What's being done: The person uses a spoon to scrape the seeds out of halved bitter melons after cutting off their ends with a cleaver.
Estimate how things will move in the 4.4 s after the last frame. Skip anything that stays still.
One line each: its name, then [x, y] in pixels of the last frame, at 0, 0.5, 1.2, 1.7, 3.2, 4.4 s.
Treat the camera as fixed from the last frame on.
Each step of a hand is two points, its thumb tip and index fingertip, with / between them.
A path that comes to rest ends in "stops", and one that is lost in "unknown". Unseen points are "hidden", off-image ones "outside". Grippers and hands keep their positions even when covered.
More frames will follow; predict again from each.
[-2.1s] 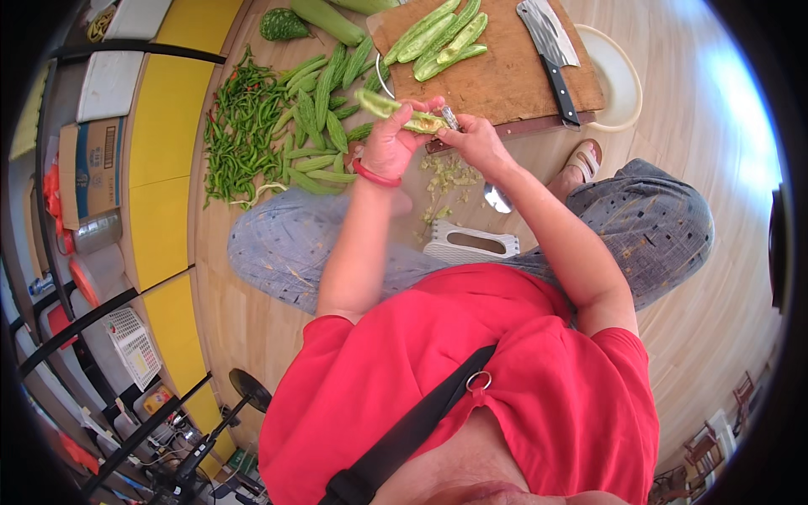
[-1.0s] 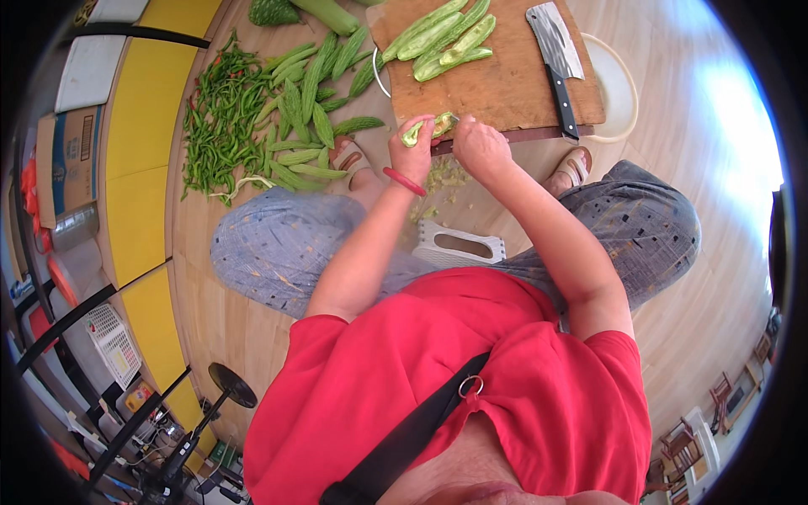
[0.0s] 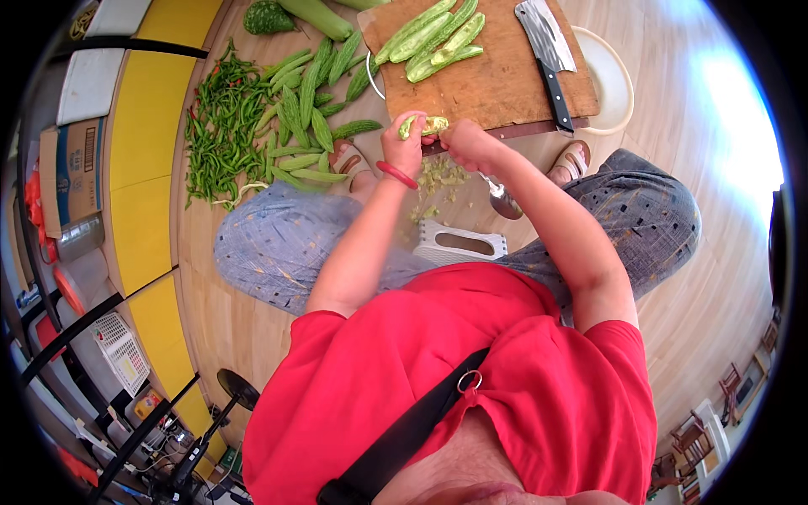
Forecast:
hollowed bitter melon half: [424, 125] [424, 125] [421, 123] [417, 119] [407, 118] [418, 125]
metal spoon: [484, 178] [481, 177] [425, 130] hidden [436, 120] [498, 161]
right hand: [442, 147]/[450, 149] [442, 151]/[446, 157] [439, 143]/[442, 145] [458, 129]/[460, 133] [440, 124]/[447, 132] [431, 139]/[441, 141]

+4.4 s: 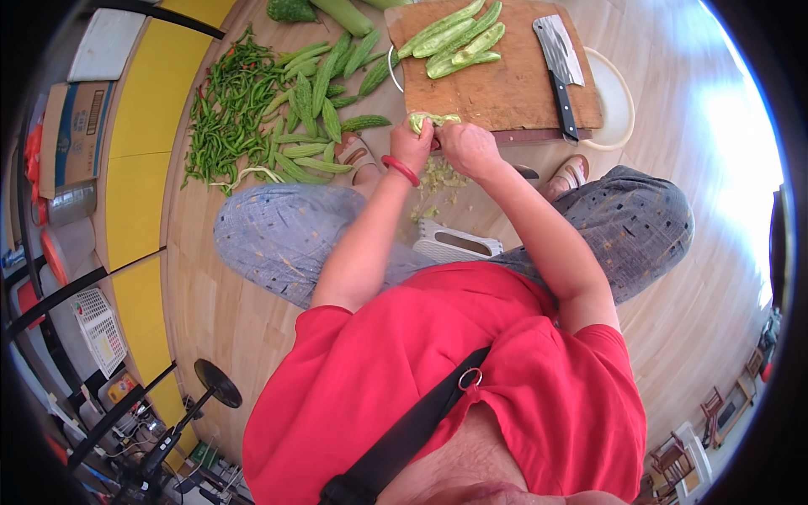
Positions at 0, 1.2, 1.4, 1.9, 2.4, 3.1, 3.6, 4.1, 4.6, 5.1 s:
hollowed bitter melon half: [432, 121] [441, 127] [442, 125] [442, 124] [436, 126] [413, 127] [423, 145] [418, 170] [368, 154] [372, 148]
metal spoon: [505, 163] [515, 171] [517, 174] [515, 171] [499, 172] [471, 163] [453, 164] [438, 171] [376, 137] [383, 132]
left hand: [429, 121]/[429, 121] [435, 128]/[430, 119] [435, 127]/[430, 117] [433, 131]/[432, 119] [429, 126]/[425, 118] [412, 118]/[417, 107] [432, 144]/[435, 135] [436, 185]/[430, 176] [375, 139]/[371, 135] [382, 130]/[377, 127]
right hand: [444, 135]/[453, 139] [451, 139]/[457, 145] [458, 138]/[464, 145] [450, 139]/[456, 145] [452, 150]/[457, 153] [454, 133]/[449, 138] [447, 127]/[440, 132] [439, 121]/[432, 120] [465, 128]/[463, 123] [452, 147]/[443, 143]

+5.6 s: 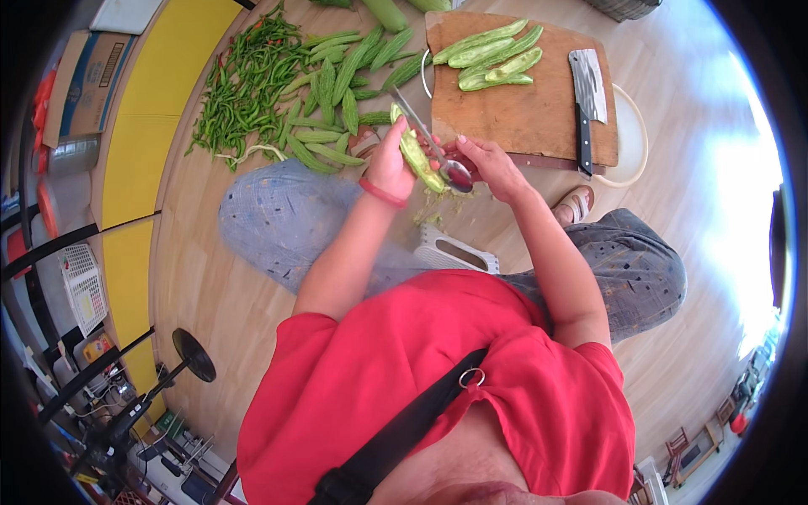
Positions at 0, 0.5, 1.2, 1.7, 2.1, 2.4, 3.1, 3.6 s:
hollowed bitter melon half: [415, 153] [413, 149] [363, 121] [456, 182] [454, 184] [445, 182] [459, 176] [495, 166]
metal spoon: [431, 139] [470, 102] [473, 108] [473, 112] [432, 48] [445, 38] [452, 30] [452, 30]
short bitter melon half: [515, 64] [515, 64] [515, 64] [515, 64] [515, 64] [515, 64] [526, 97] [554, 118]
left hand: [406, 124]/[421, 128] [400, 121]/[410, 117] [344, 105]/[358, 103] [460, 153]/[467, 158] [460, 159]/[467, 162] [448, 160]/[455, 157] [449, 142]/[464, 143] [514, 127]/[513, 126]
right hand: [457, 146]/[446, 154] [489, 136]/[493, 122] [449, 167]/[453, 160] [495, 128]/[492, 124] [487, 38]/[480, 39] [485, 26]/[478, 29] [523, 98]/[520, 82] [576, 112]/[584, 117]

